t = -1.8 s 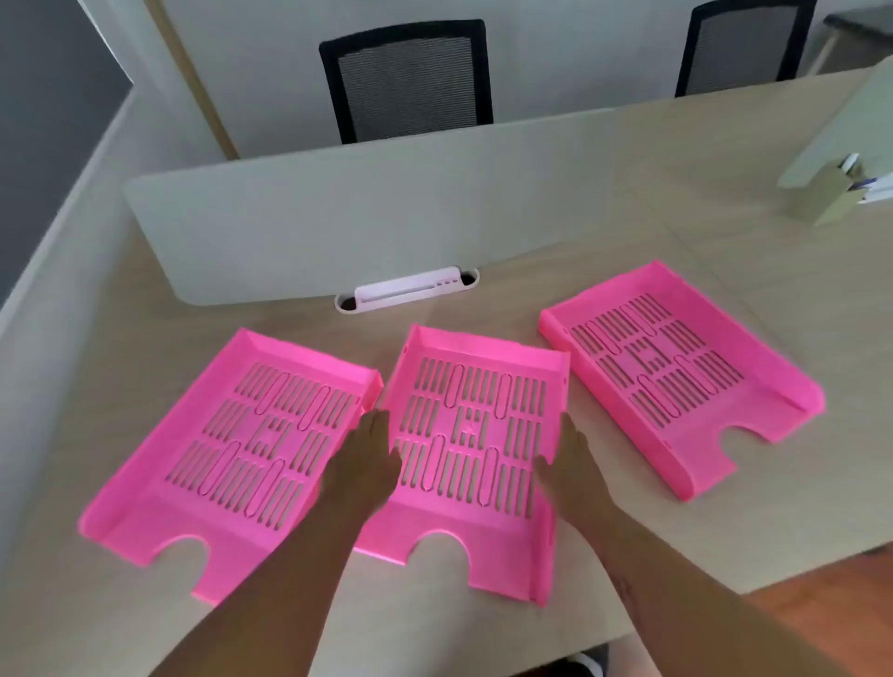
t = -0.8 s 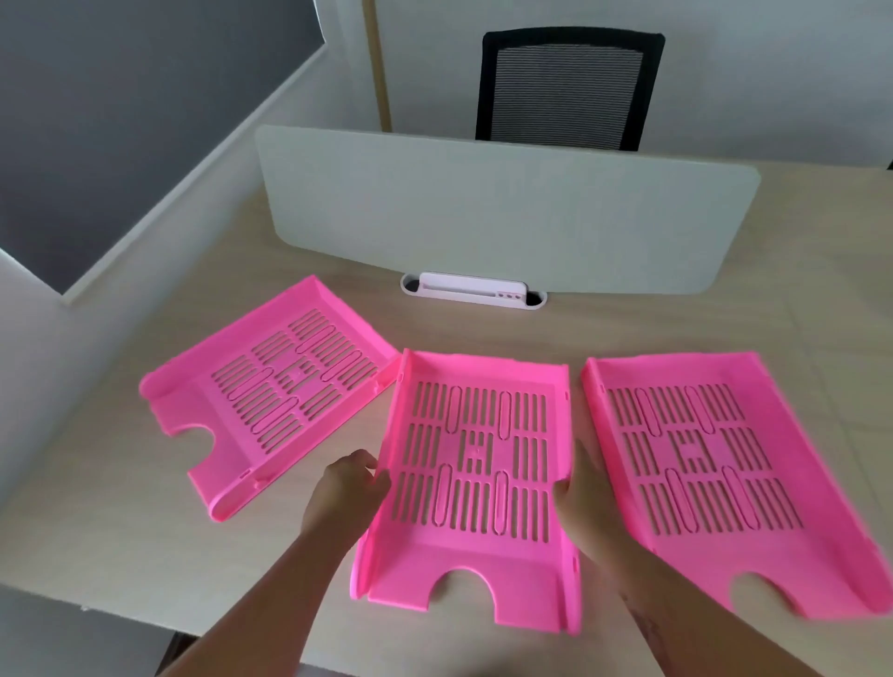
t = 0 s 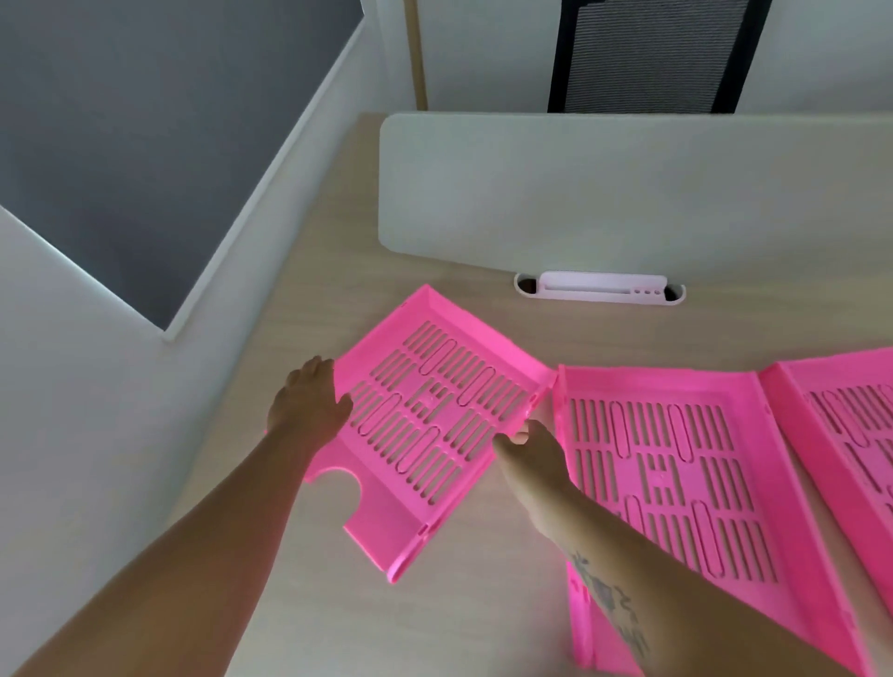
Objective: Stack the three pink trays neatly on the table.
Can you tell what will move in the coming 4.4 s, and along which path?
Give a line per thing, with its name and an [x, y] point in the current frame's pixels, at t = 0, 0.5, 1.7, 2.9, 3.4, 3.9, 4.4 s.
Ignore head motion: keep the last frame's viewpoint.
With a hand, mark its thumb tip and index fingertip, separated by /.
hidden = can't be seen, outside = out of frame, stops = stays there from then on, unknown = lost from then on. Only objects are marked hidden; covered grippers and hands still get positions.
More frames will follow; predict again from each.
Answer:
pink slotted paper tray: [667, 496] [667, 496] [667, 496] [480, 422] [482, 369] [485, 417] [490, 410]
pink slotted paper tray: [419, 416] [306, 385] [454, 394] [484, 394] [485, 345] [486, 393] [474, 376]
left hand: [344, 392]/[326, 362] [207, 346]/[225, 351] [339, 402]/[333, 422] [376, 452]/[399, 469] [368, 409]/[388, 420] [371, 474]/[388, 464] [357, 452]/[367, 457]
right hand: [505, 437]/[515, 422] [371, 414]/[374, 399] [554, 395]/[552, 360] [564, 494]/[586, 459] [564, 455]/[579, 415] [558, 496]/[573, 471] [534, 487]/[549, 468]

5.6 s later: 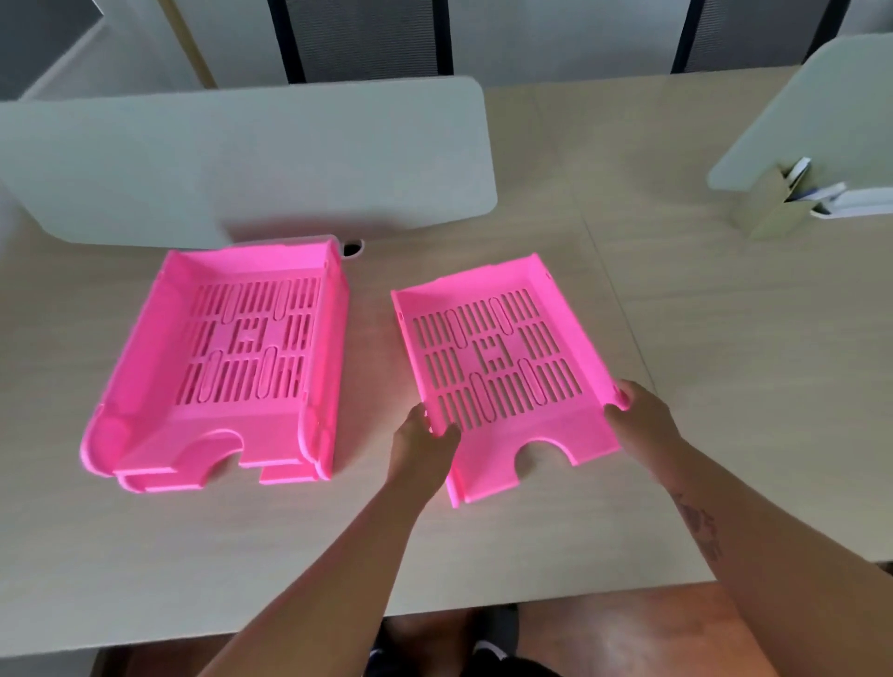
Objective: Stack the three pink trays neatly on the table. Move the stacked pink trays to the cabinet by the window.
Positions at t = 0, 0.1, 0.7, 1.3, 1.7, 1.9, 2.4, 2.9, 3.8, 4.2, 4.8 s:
pink slotted paper tray: [248, 382] [248, 382] [248, 382] [248, 382] [248, 382] [248, 382] [248, 382] [346, 342] [336, 454] [356, 419] [230, 487]
pink slotted paper tray: [240, 349] [240, 349] [240, 349] [240, 349] [240, 349] [240, 349] [240, 349] [375, 317] [365, 413] [391, 374] [244, 360]
pink slotted paper tray: [497, 366] [553, 358] [685, 283] [530, 303] [381, 322] [337, 324] [321, 311] [337, 285] [329, 359] [355, 317] [114, 323]
left hand: [451, 429]/[444, 405] [472, 435]/[479, 413] [466, 334]/[474, 327] [350, 383]/[359, 363] [282, 391]/[302, 371] [264, 383]/[283, 366] [265, 363]/[293, 370] [288, 371]/[319, 373] [269, 398]/[304, 405] [289, 359]/[324, 372] [12, 408]/[115, 379]
right hand: [618, 409]/[612, 388] [665, 399]/[645, 386] [681, 347]/[660, 326] [555, 384]/[549, 359] [489, 379]/[487, 357] [458, 382]/[464, 364] [459, 399]/[463, 383] [453, 371]/[471, 364] [450, 390]/[448, 399] [471, 346]/[478, 355] [354, 270]/[336, 291]

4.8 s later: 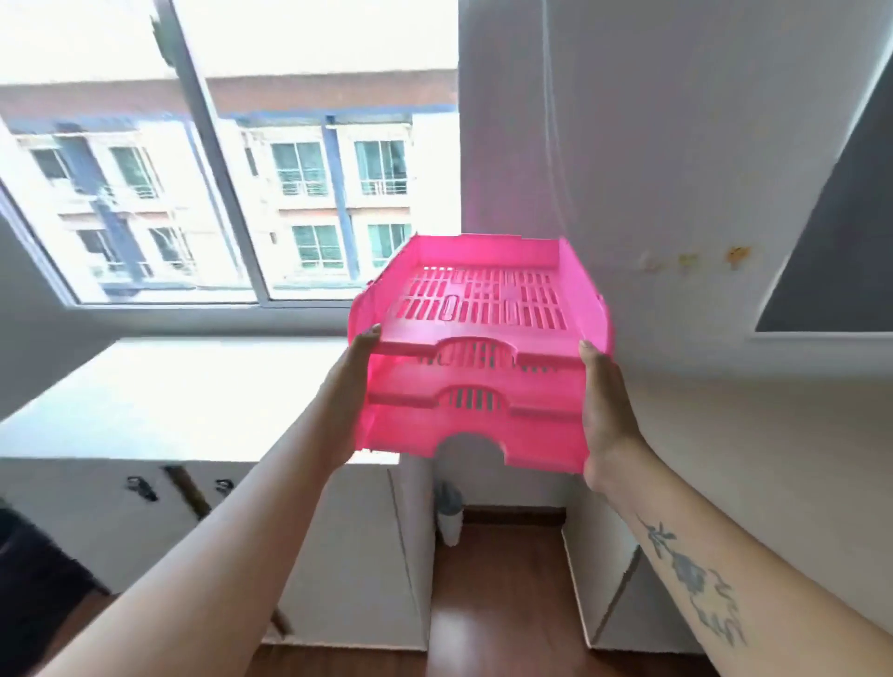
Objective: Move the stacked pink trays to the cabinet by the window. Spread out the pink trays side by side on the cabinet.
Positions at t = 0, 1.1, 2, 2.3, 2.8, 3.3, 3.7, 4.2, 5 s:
pink slotted paper tray: [474, 410] outside hidden hidden hidden hidden hidden hidden outside
pink slotted paper tray: [477, 363] hidden outside outside outside outside hidden outside outside
pink slotted paper tray: [480, 303] outside outside hidden hidden hidden hidden hidden hidden

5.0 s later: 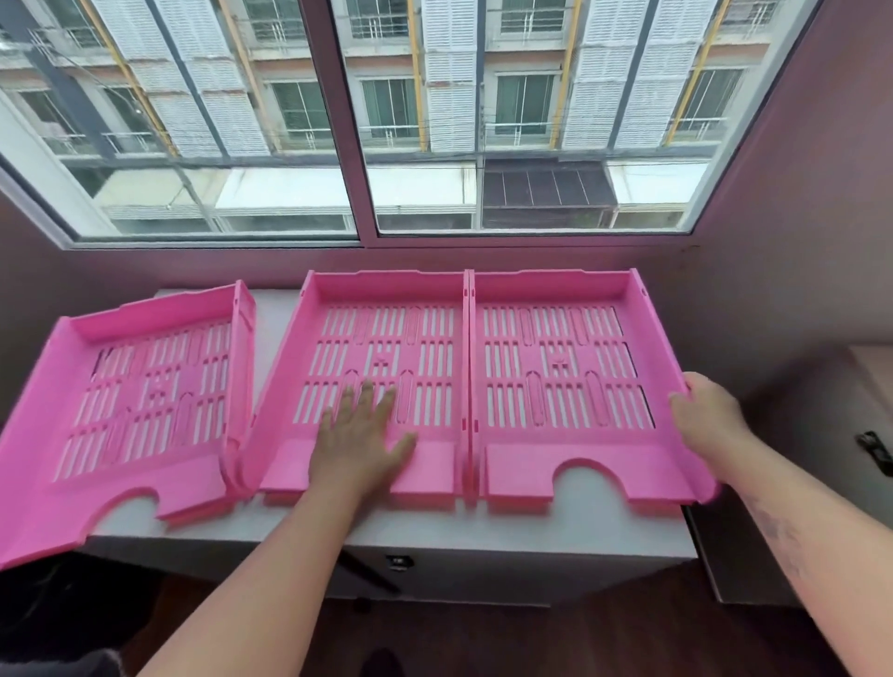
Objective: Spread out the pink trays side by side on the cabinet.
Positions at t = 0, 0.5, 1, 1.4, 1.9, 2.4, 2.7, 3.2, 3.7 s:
pink slotted paper tray: [377, 377] [372, 395] [390, 379] [477, 376] [422, 364] [284, 372] [285, 377] [333, 351] [344, 358]
pink slotted paper tray: [565, 377] [551, 389] [557, 383] [647, 397] [647, 397] [448, 347] [448, 364] [491, 359] [486, 352]
pink slotted paper tray: [147, 406] [147, 406] [147, 406] [302, 396] [253, 386] [139, 406] [143, 392] [194, 342] [179, 364]
left hand: [414, 431]/[388, 380] [426, 474]/[417, 430] [436, 445]/[430, 407] [344, 409]/[342, 400] [297, 434]/[281, 400] [214, 417]/[193, 401] [201, 416]/[193, 395] [248, 387]/[235, 360] [273, 417]/[259, 380]
right hand: [679, 400]/[670, 391] [523, 460]/[526, 419] [522, 437]/[530, 404] [459, 408]/[469, 377] [405, 428]/[405, 383] [364, 383]/[387, 342] [374, 404]/[393, 369] [404, 402]/[438, 370] [416, 405]/[444, 365]

